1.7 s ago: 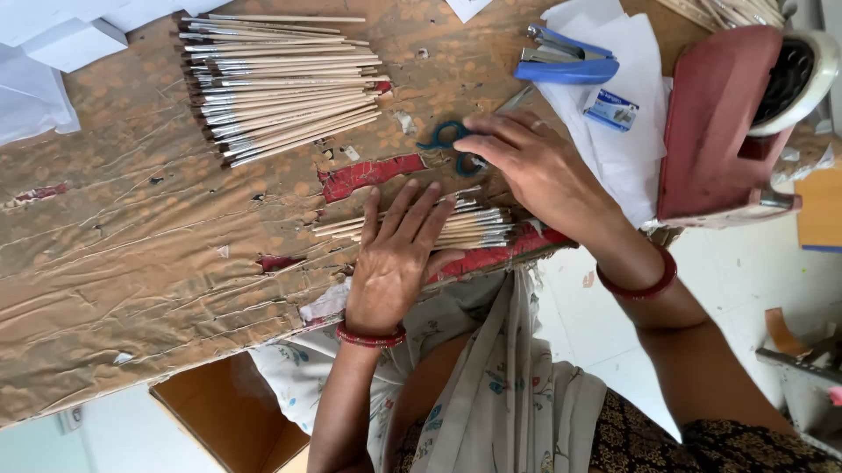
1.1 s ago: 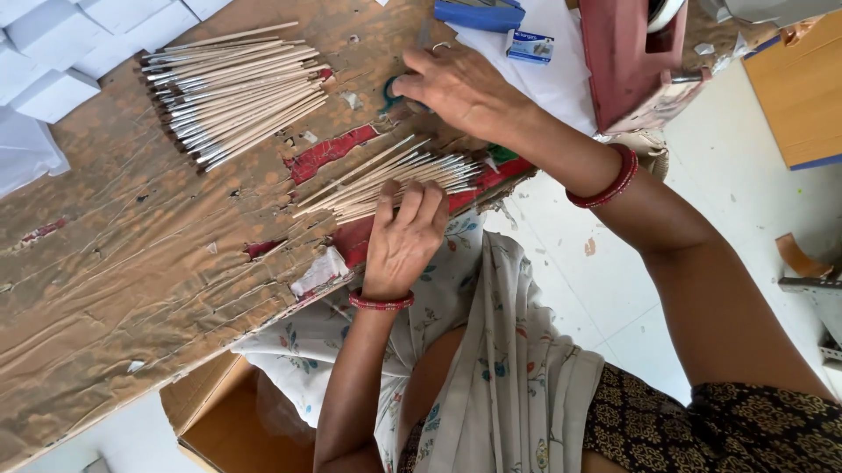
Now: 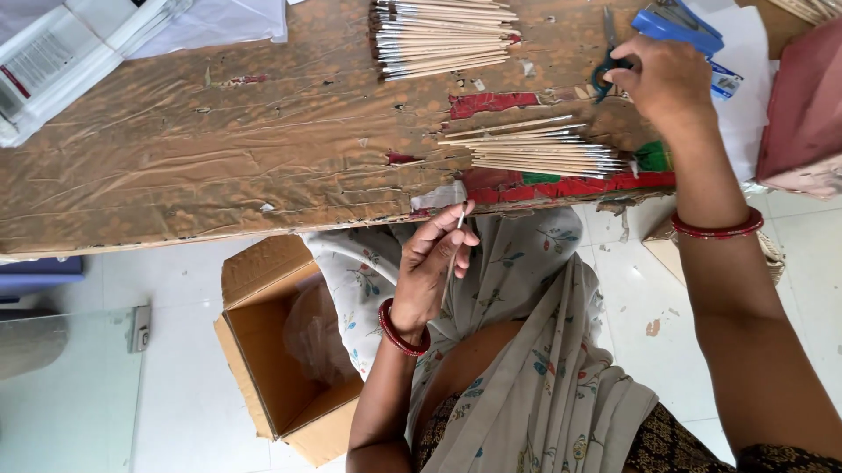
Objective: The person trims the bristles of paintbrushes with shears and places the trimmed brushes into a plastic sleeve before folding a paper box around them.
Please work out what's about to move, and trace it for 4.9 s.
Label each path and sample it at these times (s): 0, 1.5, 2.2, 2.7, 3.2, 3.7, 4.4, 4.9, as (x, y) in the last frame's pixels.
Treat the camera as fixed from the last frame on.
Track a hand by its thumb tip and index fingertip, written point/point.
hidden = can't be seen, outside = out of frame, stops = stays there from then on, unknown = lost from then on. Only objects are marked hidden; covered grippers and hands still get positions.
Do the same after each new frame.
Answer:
teal-handled scissors: (610, 60) (521, 273) (523, 278) (529, 272) (666, 264) (707, 265) (585, 280) (558, 278)
wooden paintbrush: (454, 252) (443, 263) (447, 269) (424, 263) (375, 196) (365, 191) stops
wooden paintbrush: hidden hidden hidden hidden hidden (628, 171) (574, 250) (502, 274)
left hand: (456, 235)/(464, 208) (454, 253)/(471, 240) (469, 267)/(488, 253) (471, 265)/(488, 248) (430, 179)/(428, 160) (612, 203)/(639, 172) (524, 250)/(537, 236) (514, 261)/(521, 244)
right hand: (608, 78)/(619, 60) (537, 299)/(520, 254) (539, 300)/(521, 256) (540, 293)/(526, 256) (635, 284)/(664, 242) (669, 281)/(709, 241) (598, 304)/(588, 262) (571, 301)/(560, 260)

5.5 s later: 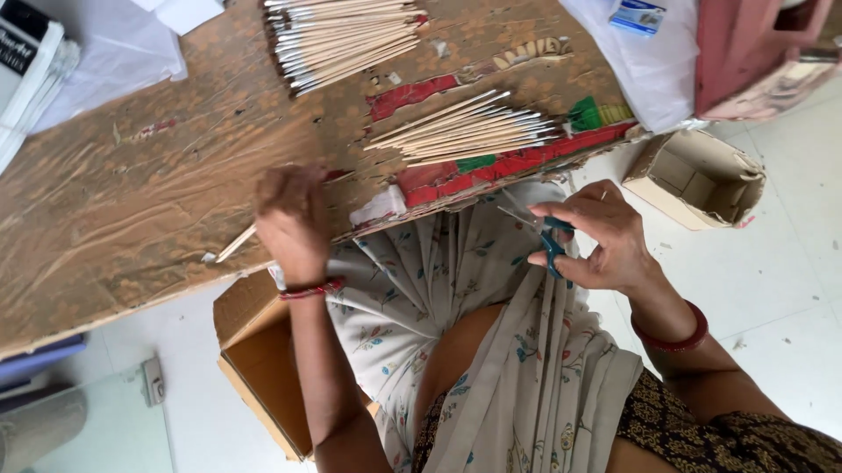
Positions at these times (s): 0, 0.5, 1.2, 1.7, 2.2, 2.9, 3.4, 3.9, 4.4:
teal-handled scissors: (541, 231) (589, 205) (558, 225) (513, 261) (508, 258) (574, 218) (592, 213) (566, 236) (533, 255)
wooden paintbrush: (253, 227) (286, 232) stops
wooden paintbrush: hidden (481, 105) (501, 198) (442, 252) (443, 253) (292, 227) stops
wooden paintbrush: hidden hidden hidden hidden hidden hidden (450, 128) (534, 224) (476, 245)
left hand: (312, 171)/(318, 164) (442, 118)/(458, 101) (455, 215)/(475, 192) (448, 246)/(457, 229) (462, 252)/(466, 235) (335, 169)/(331, 160) (475, 119)/(486, 103) (499, 228)/(535, 199) (467, 240)/(477, 222)
right hand: (538, 252)/(538, 213) (575, 234)/(590, 188) (561, 256)/(563, 207) (534, 282)/(507, 242) (527, 284)/(505, 240) (564, 247)/(571, 198) (593, 244)/(597, 193) (580, 267)/(573, 216) (547, 277)/(530, 233)

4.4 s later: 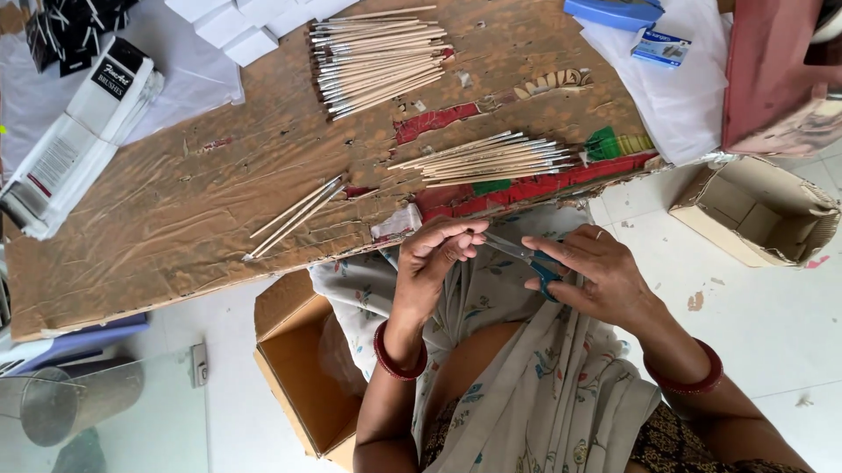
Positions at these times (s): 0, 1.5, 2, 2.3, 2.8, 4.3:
teal-handled scissors: (533, 259) (593, 214) (594, 221) (575, 255) (538, 259) (533, 263)
wooden paintbrush: (458, 240) (297, 215) stops
wooden paintbrush: hidden hidden (483, 192) (485, 228) (468, 244) (455, 253)
left hand: (465, 239)/(476, 223) (444, 192)/(452, 166) (527, 191)/(542, 161) (485, 235)/(496, 210) (480, 239)/(489, 225) (484, 249)/(490, 233)
right hand: (547, 282)/(529, 237) (583, 240)/(597, 192) (587, 249)/(599, 202) (573, 271)/(575, 230) (552, 283)/(535, 241) (549, 285)/(532, 244)

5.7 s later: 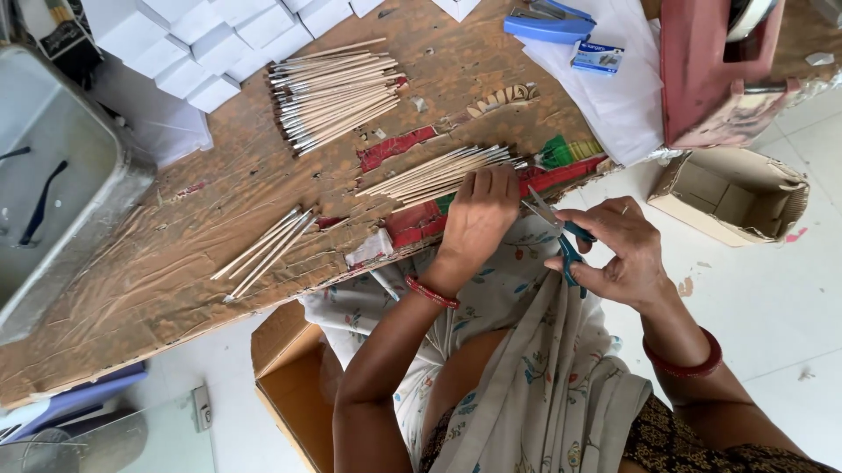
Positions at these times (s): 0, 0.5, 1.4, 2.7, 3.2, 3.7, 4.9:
teal-handled scissors: (560, 230) (544, 248) (506, 269) (507, 269) (544, 232) (563, 236) (509, 275)
wooden paintbrush: (450, 193) (441, 236) (427, 268) (405, 273) (255, 250) hidden hidden
wooden paintbrush: hidden hidden hidden hidden hidden (457, 189) (428, 279)
left hand: (493, 191)/(499, 164) (442, 243)/(449, 223) (456, 263)/(457, 247) (452, 267)/(453, 253) (281, 205)/(277, 199) (501, 200)/(508, 173) (457, 270)/(461, 254)
right hand: (552, 263)/(560, 214) (545, 273)/(542, 226) (521, 290)/(497, 253) (522, 293)/(501, 252) (537, 262)/(540, 214) (552, 269)/(561, 219) (524, 295)/(499, 259)

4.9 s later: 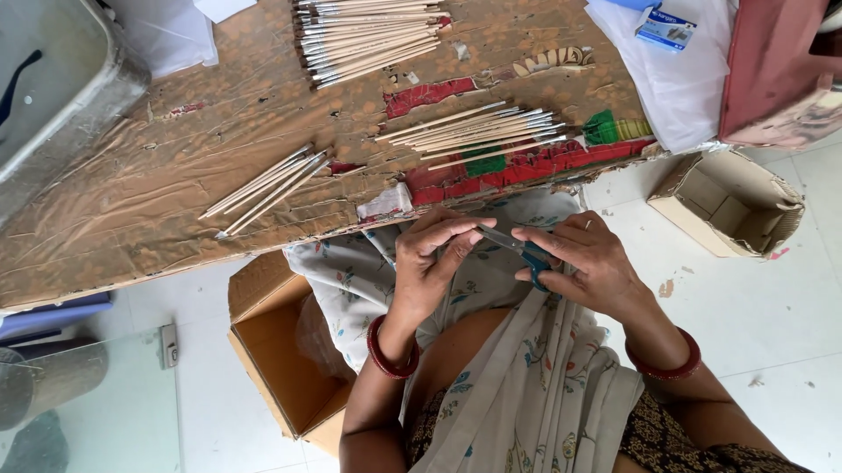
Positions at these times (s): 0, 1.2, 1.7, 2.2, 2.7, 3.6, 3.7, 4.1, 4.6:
teal-handled scissors: (525, 250) (523, 253) (556, 232) (587, 221) (561, 236) (530, 246) (530, 246) (545, 238) (573, 219)
wooden paintbrush: (445, 240) (423, 244) (250, 196) hidden hidden hidden hidden hidden hidden
wooden paintbrush: hidden hidden hidden (440, 124) (465, 207) (439, 242) (439, 241) (382, 221) hidden
left hand: (477, 235)/(485, 218) (474, 243)/(479, 226) (294, 149)/(288, 145) (476, 98)/(497, 82) (488, 207)/(503, 193) (482, 231)/(489, 215) (484, 234)/(491, 218) (427, 202)/(447, 189) (408, 150)/(412, 143)
right hand: (535, 273)/(520, 231) (534, 273)/(519, 235) (549, 261)/(556, 210) (569, 256)/(589, 207) (560, 265)/(565, 213) (541, 273)/(527, 227) (539, 275)/(526, 227) (555, 261)/(546, 218) (561, 251)/(576, 199)

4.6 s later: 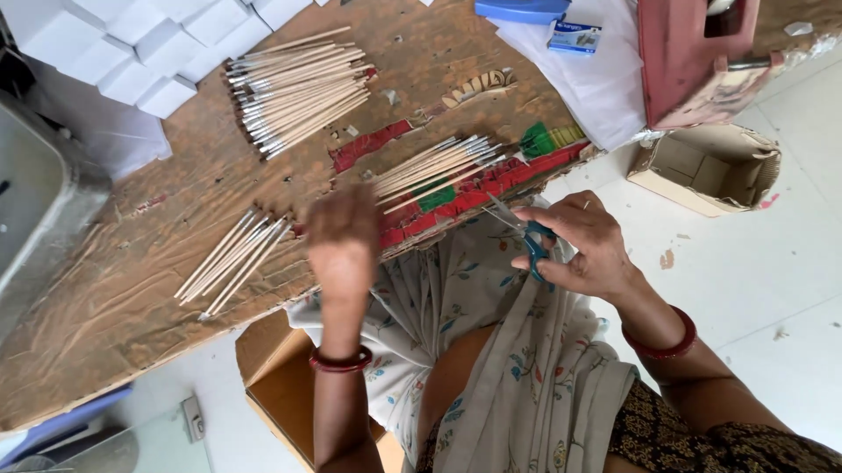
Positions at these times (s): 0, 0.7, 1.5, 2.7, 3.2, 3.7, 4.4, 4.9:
teal-handled scissors: (525, 231) (549, 224) (495, 265) (489, 271) (486, 273) (534, 245) (552, 221) (551, 220)
wooden paintbrush: (445, 184) (449, 219) (423, 257) (411, 268) (391, 278) (262, 219) hidden hidden
wooden paintbrush: hidden hidden hidden hidden hidden hidden (433, 142) (392, 120)
left hand: (361, 191)/(364, 184) (450, 232)/(465, 189) (425, 254)/(434, 240) (426, 263)/(435, 246) (434, 271)/(436, 255) (280, 185)/(289, 175) (428, 141)/(438, 125) (394, 119)/(401, 101)
right hand: (522, 263)/(523, 212) (550, 258)/(551, 207) (513, 287)/(487, 249) (517, 288)/(485, 257) (502, 292)/(478, 256) (533, 274)/(524, 228) (540, 257)/(553, 207) (549, 254)/(551, 205)

